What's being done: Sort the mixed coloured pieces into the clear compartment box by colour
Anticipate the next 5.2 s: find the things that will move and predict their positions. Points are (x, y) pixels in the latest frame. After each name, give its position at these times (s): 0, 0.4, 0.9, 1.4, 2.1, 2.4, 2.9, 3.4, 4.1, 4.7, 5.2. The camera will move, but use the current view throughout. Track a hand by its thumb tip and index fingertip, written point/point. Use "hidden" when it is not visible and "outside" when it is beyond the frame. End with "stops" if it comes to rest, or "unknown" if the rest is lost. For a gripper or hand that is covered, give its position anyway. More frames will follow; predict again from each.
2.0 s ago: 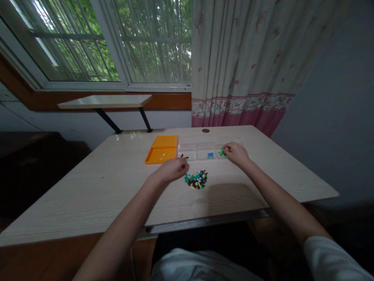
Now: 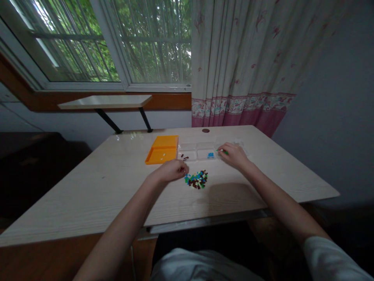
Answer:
small green piece: hidden hidden hidden hidden hidden (200, 164) (200, 164) (201, 164) (215, 156) (225, 150) hidden
left hand: (183, 173)/(186, 175) (188, 167)/(188, 169) (192, 169)/(193, 171) (193, 173)/(196, 175) (195, 170)/(195, 172) (199, 164)/(197, 166) (200, 165)/(198, 166) (200, 166)/(198, 166) (190, 170)/(190, 171) (189, 171)/(190, 174) (192, 170)/(195, 171)
right hand: (220, 152)/(218, 152) (221, 151)/(220, 151) (203, 167)/(201, 167) (202, 167)/(201, 167) (202, 168)/(201, 168) (200, 167)/(200, 164) (201, 166)/(200, 165) (201, 166)/(200, 165) (211, 158)/(210, 158) (225, 150)/(224, 150) (209, 162)/(207, 161)

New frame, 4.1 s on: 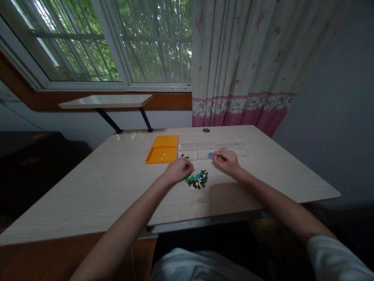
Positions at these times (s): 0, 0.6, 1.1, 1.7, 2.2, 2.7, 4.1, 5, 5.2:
small green piece: (216, 156) (226, 150) hidden hidden hidden hidden hidden hidden hidden
small blue piece: hidden hidden hidden (200, 166) (200, 166) (214, 156) hidden hidden hidden
left hand: (191, 169)/(191, 171) (190, 171)/(191, 174) (193, 170)/(195, 170) (200, 168)/(199, 167) (200, 167)/(198, 167) (185, 171)/(187, 172) (197, 167)/(196, 167) (201, 167)/(199, 167) (201, 167)/(199, 167)
right hand: (212, 157)/(211, 157) (225, 150)/(224, 150) (210, 162)/(207, 161) (201, 168)/(201, 167) (202, 168)/(202, 167) (213, 158)/(213, 157) (211, 161)/(209, 160) (202, 167)/(202, 167) (203, 167)/(202, 166)

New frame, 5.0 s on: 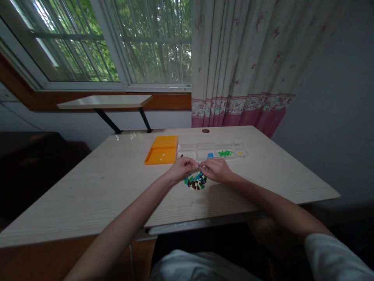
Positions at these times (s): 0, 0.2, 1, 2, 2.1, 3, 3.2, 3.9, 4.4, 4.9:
small blue piece: (199, 165) (200, 166) (213, 155) hidden hidden hidden hidden hidden hidden hidden
small blue piece: hidden hidden hidden hidden hidden (197, 170) (203, 163) (214, 153) hidden hidden
left hand: (200, 167)/(198, 168) (200, 167)/(199, 167) (187, 172)/(188, 174) (188, 173)/(190, 175) (188, 174)/(191, 174) (194, 171)/(195, 171) (190, 170)/(191, 171) (181, 179)/(182, 180) (181, 180)/(183, 181) (183, 181)/(187, 181)
right hand: (202, 168)/(201, 167) (202, 168)/(202, 167) (213, 157)/(211, 156) (204, 167)/(203, 167) (204, 167)/(203, 168) (199, 172)/(199, 171) (204, 166)/(203, 165) (215, 153)/(214, 152) (213, 156)/(211, 156) (205, 167)/(204, 167)

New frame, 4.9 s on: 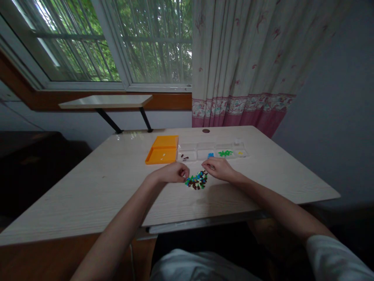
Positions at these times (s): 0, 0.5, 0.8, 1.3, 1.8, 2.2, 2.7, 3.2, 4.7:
small blue piece: hidden hidden (197, 169) (197, 169) (214, 155) (214, 153) (213, 154) hidden hidden
left hand: (183, 181)/(187, 180) (192, 171)/(191, 173) (195, 170)/(194, 173) (195, 170)/(194, 173) (185, 176)/(190, 176) (185, 176)/(190, 178) (185, 176)/(190, 178) (191, 174)/(192, 175) (191, 175)/(194, 177)
right hand: (205, 167)/(203, 167) (203, 170)/(200, 169) (200, 172)/(198, 170) (200, 171)/(199, 170) (215, 156)/(213, 155) (216, 154)/(215, 153) (216, 153)/(214, 152) (207, 162)/(205, 162) (212, 154)/(211, 154)

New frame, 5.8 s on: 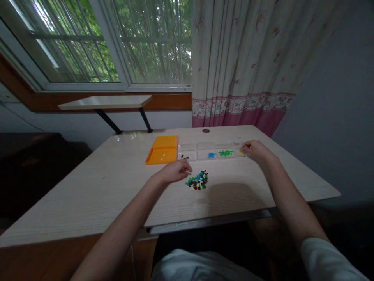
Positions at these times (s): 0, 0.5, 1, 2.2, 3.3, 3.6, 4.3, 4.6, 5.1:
small white piece: hidden hidden hidden hidden (199, 163) (200, 162) (194, 159) (191, 158) (168, 156)
left hand: (186, 174)/(192, 173) (188, 174)/(191, 174) (198, 170)/(197, 170) (197, 173)/(200, 173) (200, 164)/(199, 167) (199, 164)/(199, 163) (194, 161)/(194, 159) (191, 159)/(191, 158) (166, 155)/(166, 155)
right hand: (243, 149)/(242, 150) (212, 162)/(210, 162) (200, 171)/(199, 168) (217, 151)/(216, 149) (202, 166)/(202, 165) (203, 164)/(202, 163) (206, 167)/(203, 167) (208, 169)/(204, 170) (209, 170)/(204, 170)

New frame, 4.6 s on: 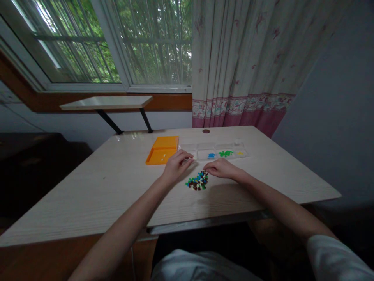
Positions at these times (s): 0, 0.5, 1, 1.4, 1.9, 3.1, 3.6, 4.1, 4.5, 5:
small white piece: (192, 158) (168, 157) hidden hidden hidden hidden hidden hidden hidden hidden
small white piece: hidden hidden hidden hidden (199, 166) (182, 152) (169, 156) (169, 157) (169, 157) hidden
small dark brown piece: hidden hidden hidden hidden hidden (202, 171) (204, 167) (200, 164) (200, 165) (185, 151)
left hand: (192, 159)/(192, 158) (166, 155)/(166, 156) (186, 163)/(188, 163) (196, 171)/(200, 171) (198, 168)/(198, 167) (183, 154)/(183, 154) (168, 156)/(167, 156) (197, 166)/(198, 163) (198, 168)/(200, 166) (185, 153)/(185, 151)
right hand: (209, 170)/(204, 171) (209, 170)/(204, 171) (208, 171)/(203, 171) (204, 171)/(202, 170) (201, 166)/(201, 168) (204, 172)/(202, 172) (205, 168)/(205, 168) (201, 165)/(201, 167) (201, 166)/(200, 168) (203, 171)/(196, 172)

